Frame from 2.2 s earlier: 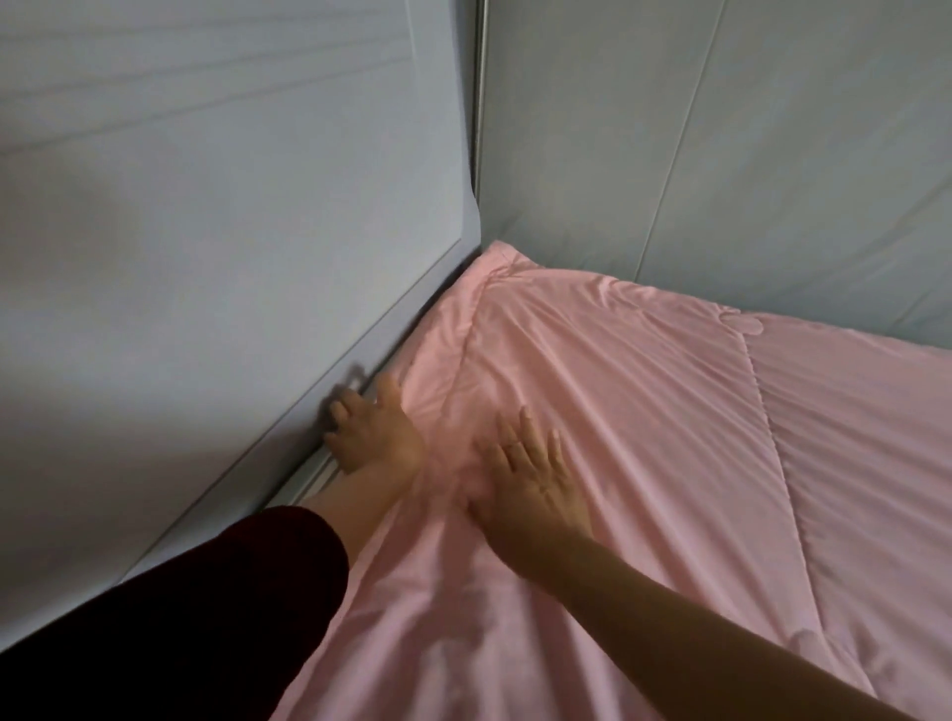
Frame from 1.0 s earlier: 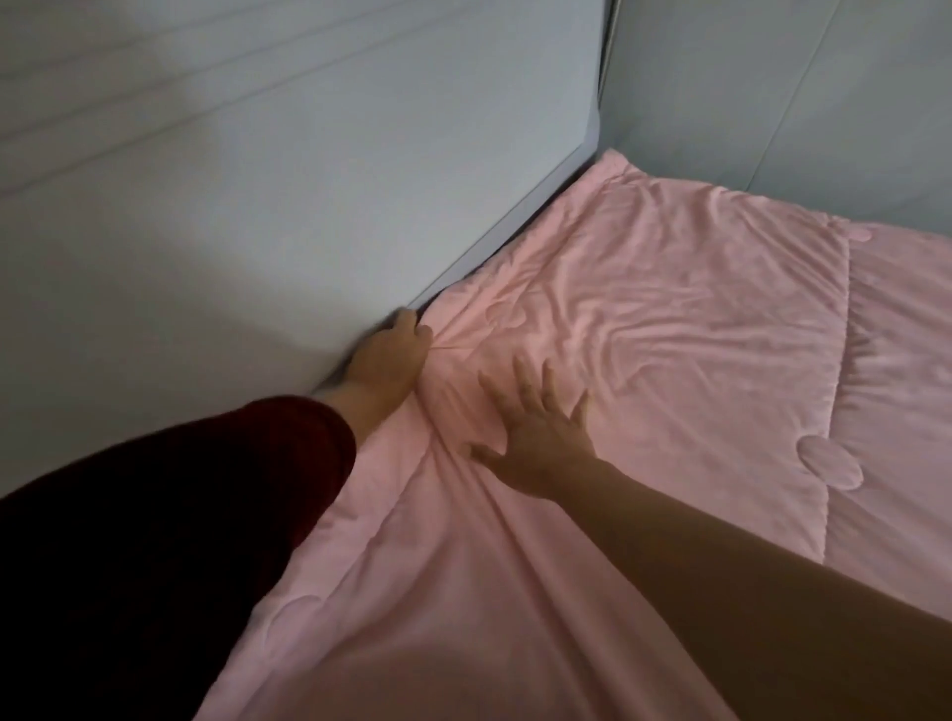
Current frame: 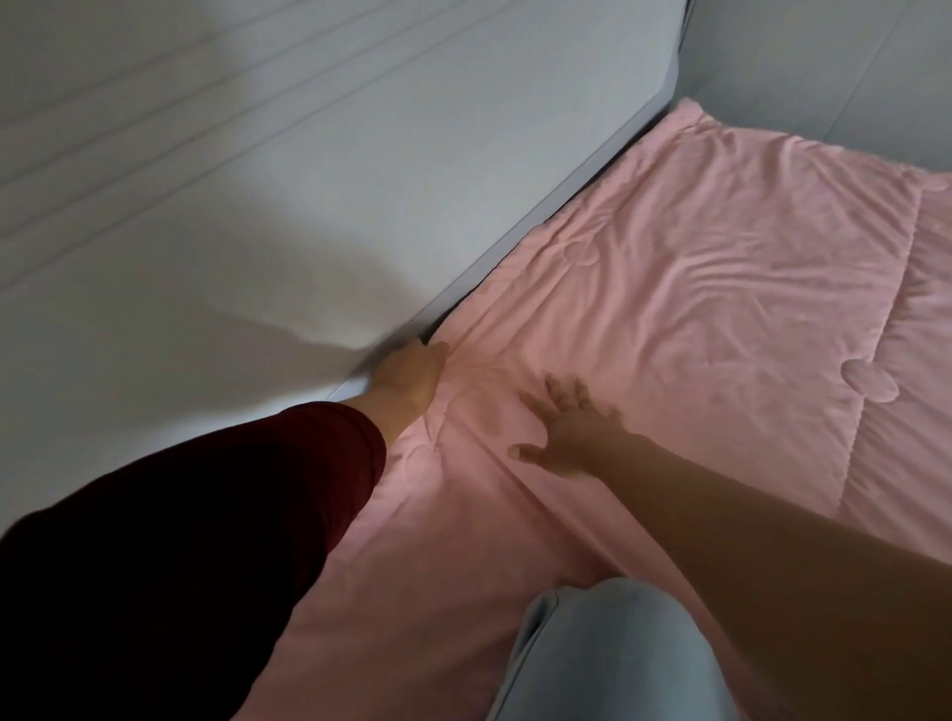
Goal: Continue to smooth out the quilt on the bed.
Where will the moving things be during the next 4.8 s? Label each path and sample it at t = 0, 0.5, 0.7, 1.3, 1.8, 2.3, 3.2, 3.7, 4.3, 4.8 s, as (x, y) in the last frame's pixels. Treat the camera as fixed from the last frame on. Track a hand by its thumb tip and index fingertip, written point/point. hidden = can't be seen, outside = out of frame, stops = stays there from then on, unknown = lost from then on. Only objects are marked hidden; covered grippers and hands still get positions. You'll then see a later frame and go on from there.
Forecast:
pink quilt: (714, 394) (723, 407) (735, 408) (706, 377) (691, 363) (704, 407) (646, 494) (607, 541) (568, 565) (528, 668)
left hand: (432, 360)/(432, 358) (458, 350)/(466, 325) (540, 343)/(535, 335) (543, 356)/(533, 354) (543, 359)/(533, 359) (543, 361)/(533, 360) (482, 440)/(482, 411) (421, 488)/(428, 448) (317, 540)/(326, 516) (233, 571)/(239, 550)
right hand: (509, 448)/(521, 384) (521, 424)/(523, 384) (592, 376)/(594, 341) (594, 348)/(612, 318) (594, 347)/(608, 319) (593, 350)/(607, 318) (554, 427)/(582, 390) (484, 493)/(493, 453) (454, 509)/(470, 472) (256, 649)/(292, 556)

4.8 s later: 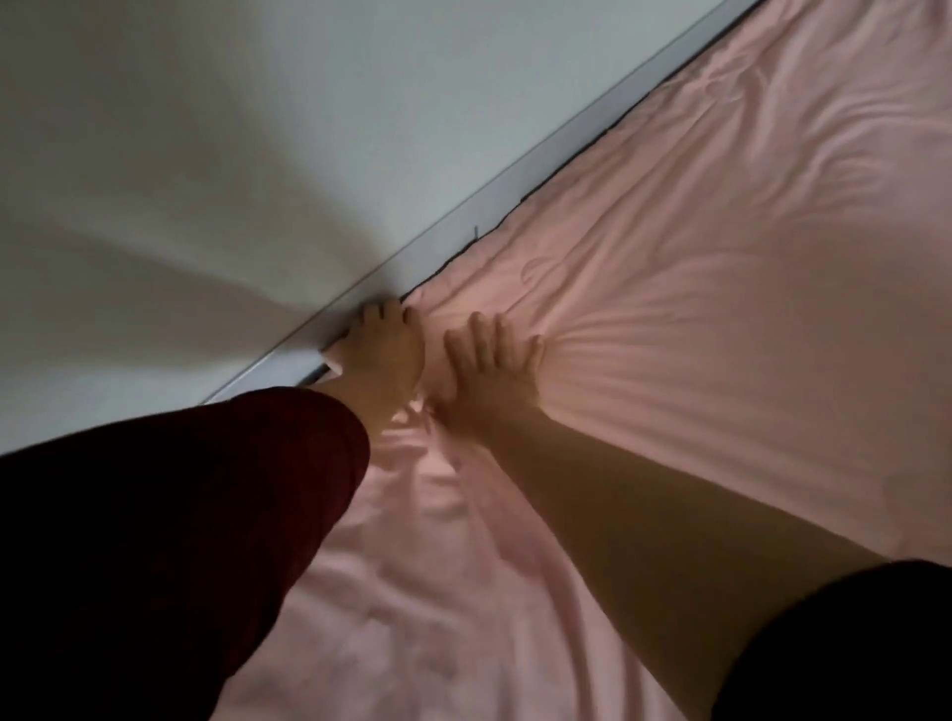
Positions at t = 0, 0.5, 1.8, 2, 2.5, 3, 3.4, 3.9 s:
pink quilt: (699, 409) (556, 537) outside outside outside outside outside (779, 601)
left hand: (403, 322)/(399, 315) (287, 522)/(304, 445) (134, 652)/(140, 572) outside/(92, 660) outside outside outside outside
right hand: (424, 392)/(451, 322) (422, 413)/(445, 333) (242, 689)/(326, 496) (245, 681)/(330, 501) outside outside outside outside

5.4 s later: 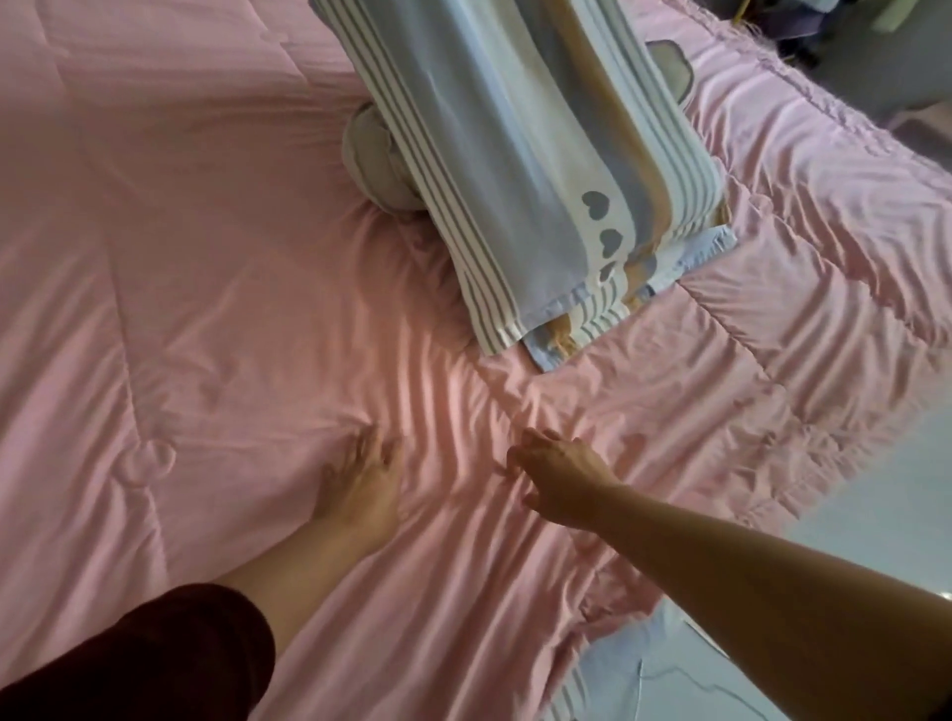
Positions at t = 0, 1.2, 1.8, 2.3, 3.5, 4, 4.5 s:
pink quilt: (342, 342) (525, 417) (727, 351) (824, 293) (838, 179) (889, 181) (893, 243)
left hand: (407, 495)/(403, 429) (649, 559)/(655, 565) (762, 469)/(764, 423) (830, 374)/(819, 331) (874, 268)/(862, 252) outside outside
right hand: (520, 488)/(506, 465) (689, 582)/(678, 564) (830, 528)/(809, 517) (900, 420)/(886, 422) outside outside outside

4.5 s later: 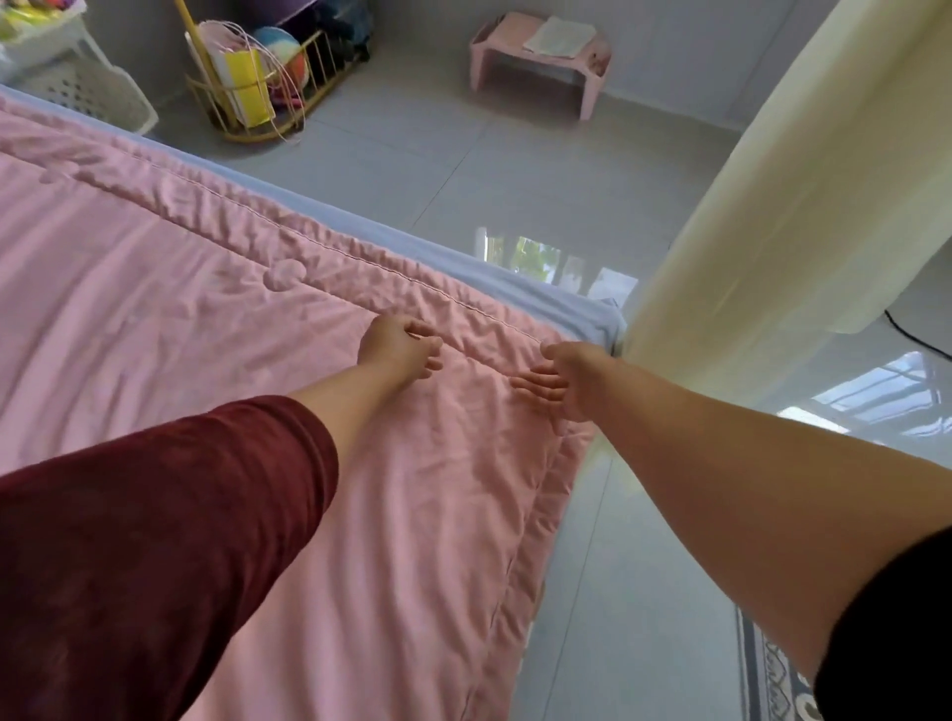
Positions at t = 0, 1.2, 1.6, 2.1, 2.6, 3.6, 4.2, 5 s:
pink quilt: (342, 476) (427, 422) (373, 421) (315, 403) (296, 380) (199, 356) (13, 334) hidden
left hand: (436, 343)/(437, 336) (480, 243)/(484, 257) (391, 233)/(400, 247) (283, 195)/(289, 217) (282, 177)/(288, 193) (154, 141)/(155, 151) (133, 217)/(134, 228) outside
right hand: (541, 347)/(529, 370) (572, 260)/(580, 286) (494, 250)/(503, 250) (369, 221)/(368, 218) (362, 209)/(367, 210) (249, 214)/(240, 182) (248, 228)/(233, 196) outside

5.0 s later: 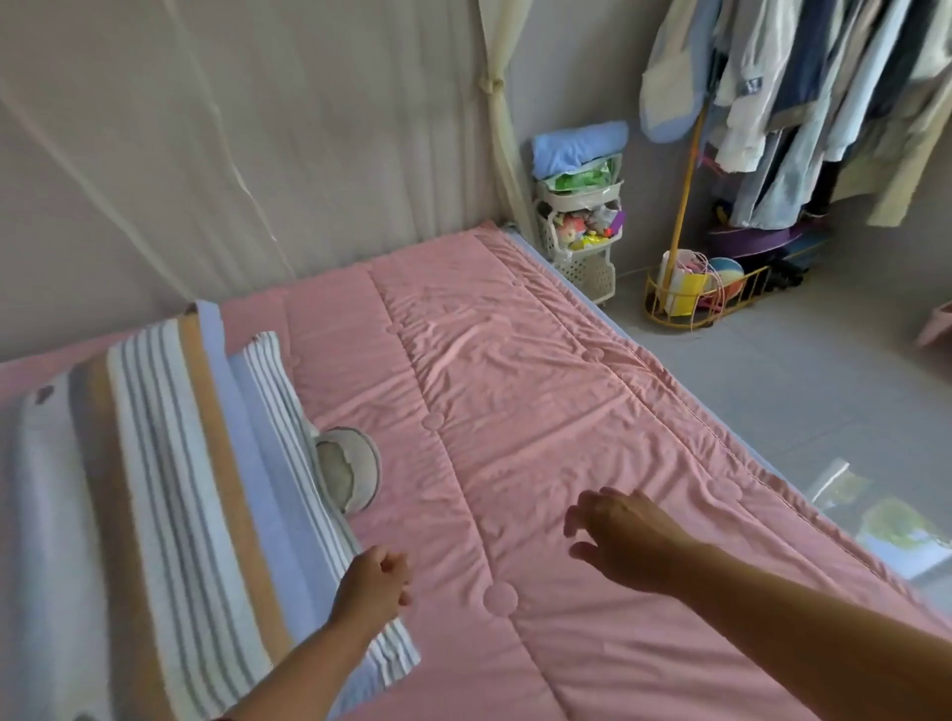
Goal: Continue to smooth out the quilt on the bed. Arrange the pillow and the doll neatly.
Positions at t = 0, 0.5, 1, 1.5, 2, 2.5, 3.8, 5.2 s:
striped pillow with hearts: (126, 535) (126, 535) (126, 535) (110, 546) (156, 528) (164, 535) outside outside

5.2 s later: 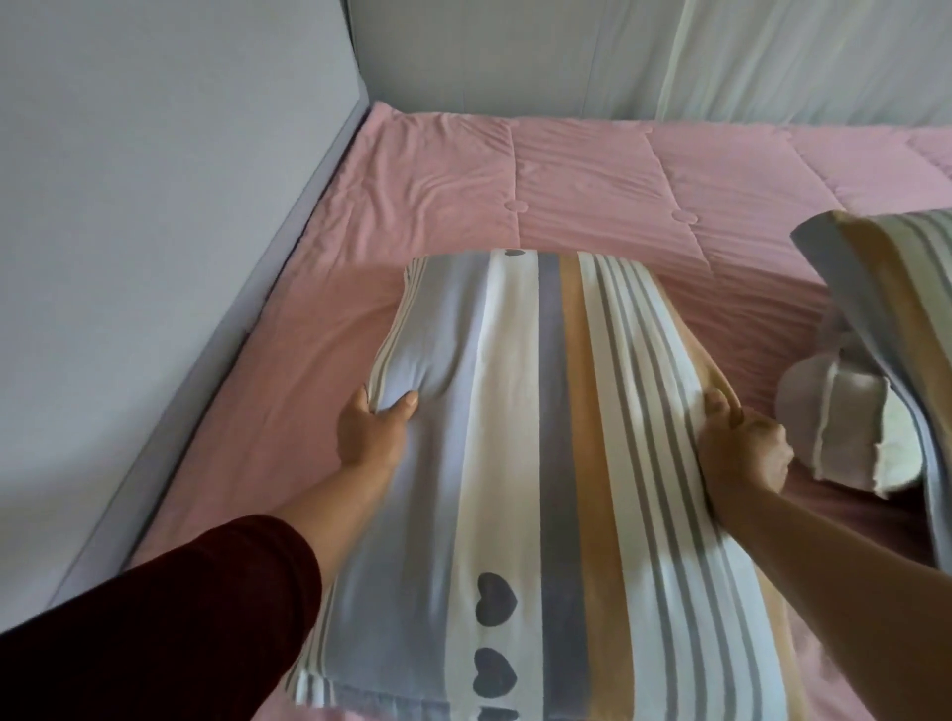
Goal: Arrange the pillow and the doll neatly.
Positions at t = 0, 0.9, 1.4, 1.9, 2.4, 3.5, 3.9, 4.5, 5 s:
striped pillow with hearts: (550, 446) (398, 213) (402, 226) (395, 221) (396, 218) (396, 218) (396, 218) hidden hidden
striped pillow with hearts: (900, 327) (900, 327) (900, 327) (900, 327) (900, 327) (900, 327) (900, 327) outside outside
left hand: (409, 388)/(365, 386) (344, 178)/(305, 140) (376, 290)/(347, 260) (365, 303)/(338, 272) (354, 374)/(333, 353) (680, 438)/(690, 458) outside outside outside/(875, 492)
right hand: (722, 391)/(724, 424) (417, 189)/(478, 180) (417, 331)/(437, 261) (415, 330)/(438, 266) (431, 384)/(456, 357) (825, 449)/(816, 436) outside outside outside

